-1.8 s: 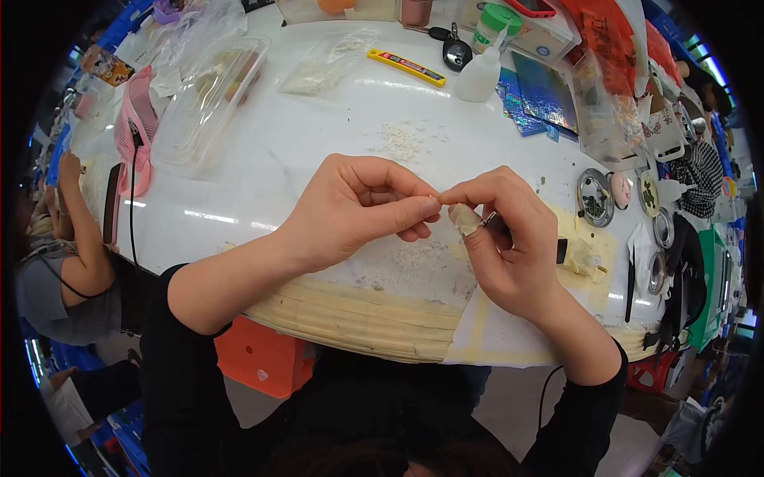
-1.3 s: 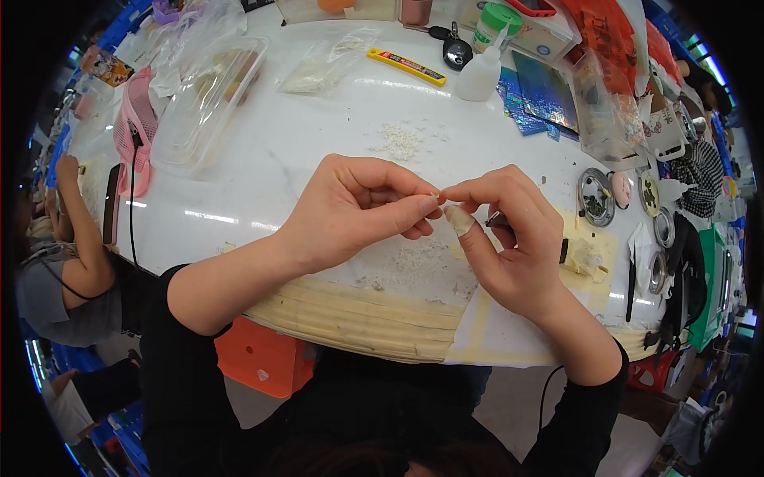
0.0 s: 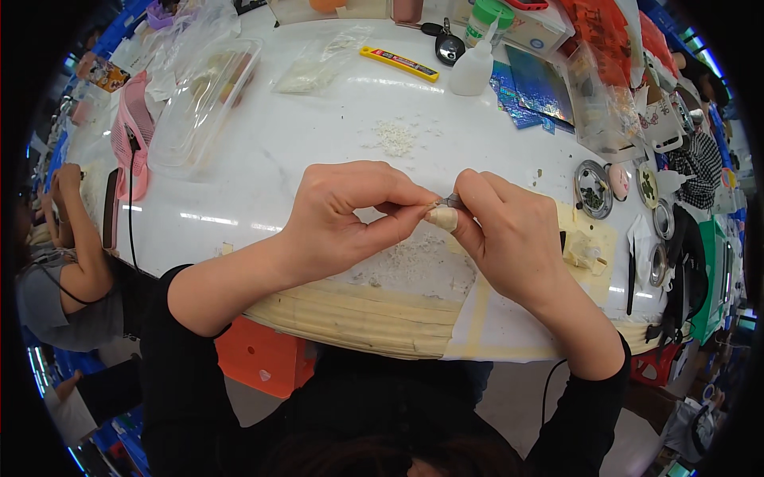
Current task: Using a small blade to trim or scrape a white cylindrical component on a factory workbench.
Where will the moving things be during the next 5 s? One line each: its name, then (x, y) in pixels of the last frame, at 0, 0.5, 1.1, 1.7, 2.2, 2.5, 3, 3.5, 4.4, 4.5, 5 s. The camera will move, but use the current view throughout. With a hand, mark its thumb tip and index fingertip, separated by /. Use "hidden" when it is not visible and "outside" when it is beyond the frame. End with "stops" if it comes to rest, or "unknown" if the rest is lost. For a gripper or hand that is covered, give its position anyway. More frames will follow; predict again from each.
small metal blade: (454, 202) (453, 211) (483, 214) (490, 212) (499, 216) (493, 227) (489, 210) (475, 194) (453, 211) (453, 211) (452, 217)
tiny white cylindrical component: (434, 205) (434, 215) (435, 215) (435, 207) (434, 210) (438, 228) (438, 203) (438, 205) (433, 213) stops
left hand: (411, 212)/(432, 201) (406, 215)/(430, 209) (420, 223)/(425, 226) (425, 210)/(426, 213) (423, 213)/(431, 218) (427, 232)/(425, 232) (419, 211)/(428, 203) (411, 219)/(423, 207) stops
right hand: (432, 215)/(468, 207) (440, 222)/(466, 217) (459, 219)/(442, 194) (462, 219)/(446, 200) (450, 221)/(442, 206) (464, 239)/(453, 222) (449, 220)/(453, 204) (442, 224)/(456, 206) (434, 228)/(463, 217) stops

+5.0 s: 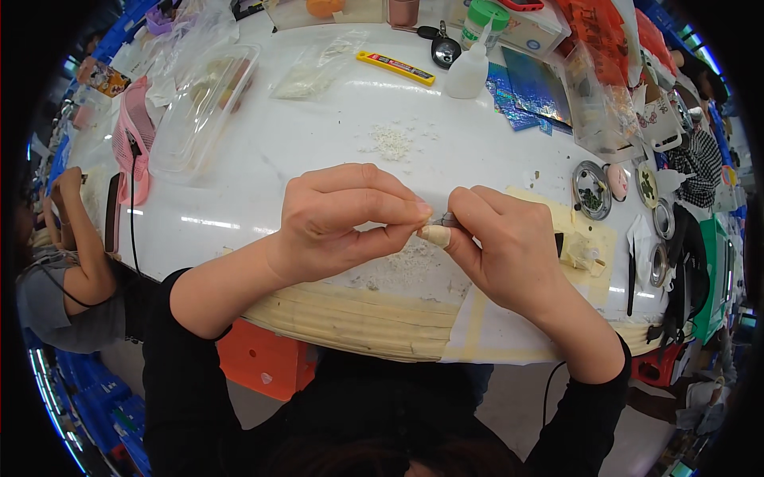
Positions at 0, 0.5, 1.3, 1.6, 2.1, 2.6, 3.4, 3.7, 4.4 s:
small metal blade: (449, 221) (454, 222) (466, 213) (478, 219) (466, 212) (472, 206) (456, 196) (453, 205) (478, 236)
tiny white cylindrical component: (427, 219) (393, 148) hidden hidden hidden hidden hidden hidden hidden
left hand: (405, 217)/(424, 214) (386, 155)/(383, 155) (419, 213)/(429, 213) (416, 206)/(423, 210) (414, 211)/(416, 206) (412, 212)/(415, 205) (411, 211)/(416, 206) (408, 216)/(420, 207) (421, 206)/(426, 210)
right hand: (432, 232)/(461, 225) (453, 237)/(458, 223) (460, 221)/(442, 200) (458, 220)/(445, 203) (448, 217)/(442, 200) (447, 218)/(445, 201) (437, 225)/(459, 200) (440, 220)/(470, 209) (460, 223)/(438, 204)

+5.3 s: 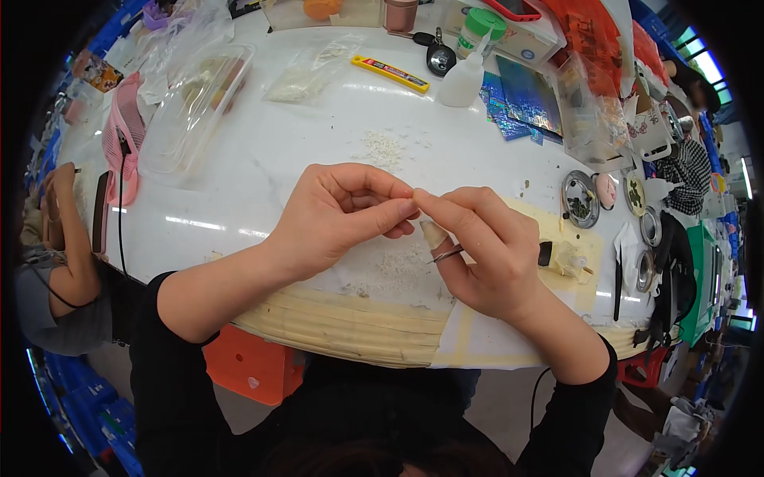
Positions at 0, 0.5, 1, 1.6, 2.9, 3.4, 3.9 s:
small metal blade: (449, 253) (442, 214) (441, 215) (440, 217) (439, 218) (439, 221) (438, 228)
tiny white cylindrical component: (414, 198) (423, 215) (421, 215) (423, 218) (422, 220) stops
left hand: (403, 207)/(412, 201) (402, 224)/(417, 210) (401, 222)/(415, 211) (398, 222)/(417, 212) (398, 223)/(416, 214) stops
right hand: (434, 234)/(430, 201) (412, 232)/(452, 219) (417, 229)/(451, 221) (419, 230)/(451, 221) (412, 235)/(450, 224) (421, 236)/(446, 226) (417, 244)/(446, 233)

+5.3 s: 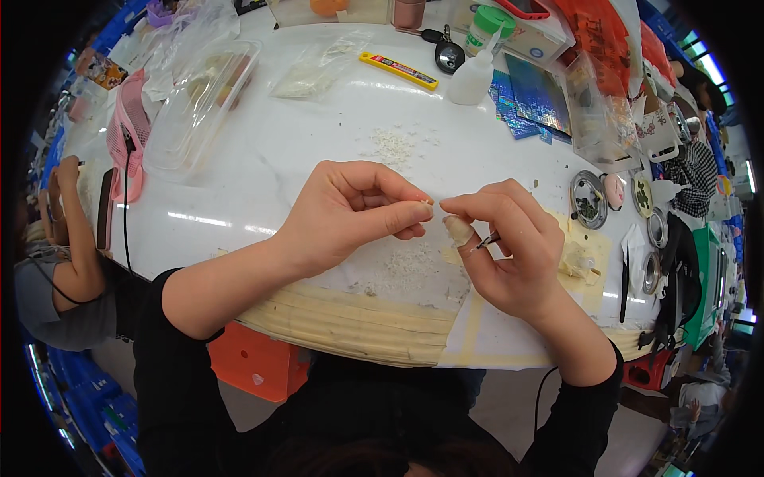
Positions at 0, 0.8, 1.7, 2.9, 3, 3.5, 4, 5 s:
small metal blade: (489, 240) (478, 249) (447, 247) (452, 215) (450, 214) (448, 220) (471, 210) (479, 226)
tiny white cylindrical component: (430, 202) (425, 218) (418, 189) (432, 216) (431, 216) (432, 219) (426, 200) (421, 198)
left hand: (415, 211)/(419, 208) (422, 226)/(423, 227) (407, 199)/(417, 187) (407, 225)/(426, 213) (406, 225)/(425, 213) (408, 222)/(424, 213) (416, 207)/(418, 208) (415, 204)/(414, 208)
right hand: (470, 229)/(450, 203) (465, 237)/(433, 213) (451, 242)/(423, 181) (428, 227)/(463, 220) (427, 227)/(463, 219) (432, 230)/(460, 225) (447, 224)/(457, 205) (463, 225)/(452, 207)

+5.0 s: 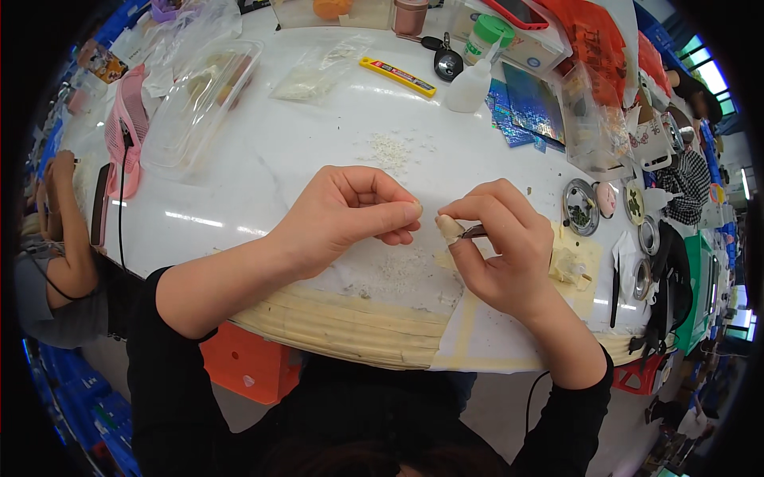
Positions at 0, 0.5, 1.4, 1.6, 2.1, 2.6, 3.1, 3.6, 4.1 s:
small metal blade: (474, 231) (474, 218) (453, 223) (458, 223) (430, 236) (477, 221) (486, 226) (479, 228) (469, 232)
tiny white cylindrical component: (418, 203) (420, 203) (396, 150) hidden hidden hidden hidden hidden hidden
tiny white cylindrical component: hidden hidden hidden hidden hidden (432, 228) (427, 207) (421, 200) (418, 197)
left hand: (412, 208)/(411, 212) (412, 207)/(410, 209) (390, 161)/(389, 159) (390, 157)/(393, 144) (395, 173)/(403, 152) (420, 231)/(438, 226) (417, 215)/(421, 218) (411, 208)/(416, 211) (406, 210)/(409, 208)
right hand: (458, 230)/(448, 213) (458, 223)/(448, 204) (454, 235)/(444, 223) (465, 232)/(453, 220) (438, 247)/(440, 234) (442, 230)/(444, 217) (459, 232)/(436, 210) (465, 236)/(430, 199) (454, 240)/(430, 198)

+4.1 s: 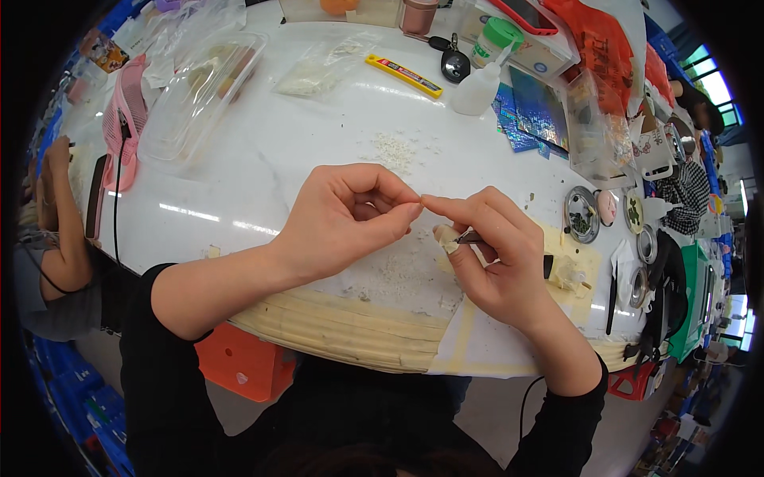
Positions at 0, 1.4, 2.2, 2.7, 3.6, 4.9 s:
small metal blade: (472, 237) (450, 226) (457, 225) (460, 222) (448, 227) (458, 231)
tiny white cylindrical component: (421, 200) (431, 230) stops
left hand: (409, 213)/(411, 211) (405, 232)/(425, 223) (419, 226)/(419, 227) (420, 227)/(416, 230) (407, 234)/(422, 227) (420, 229)/(416, 234)
right hand: (455, 245)/(434, 202) (440, 234)/(468, 232) (435, 239)/(470, 228) (437, 250)/(472, 232) (449, 235)/(466, 230) (437, 247)/(467, 235)

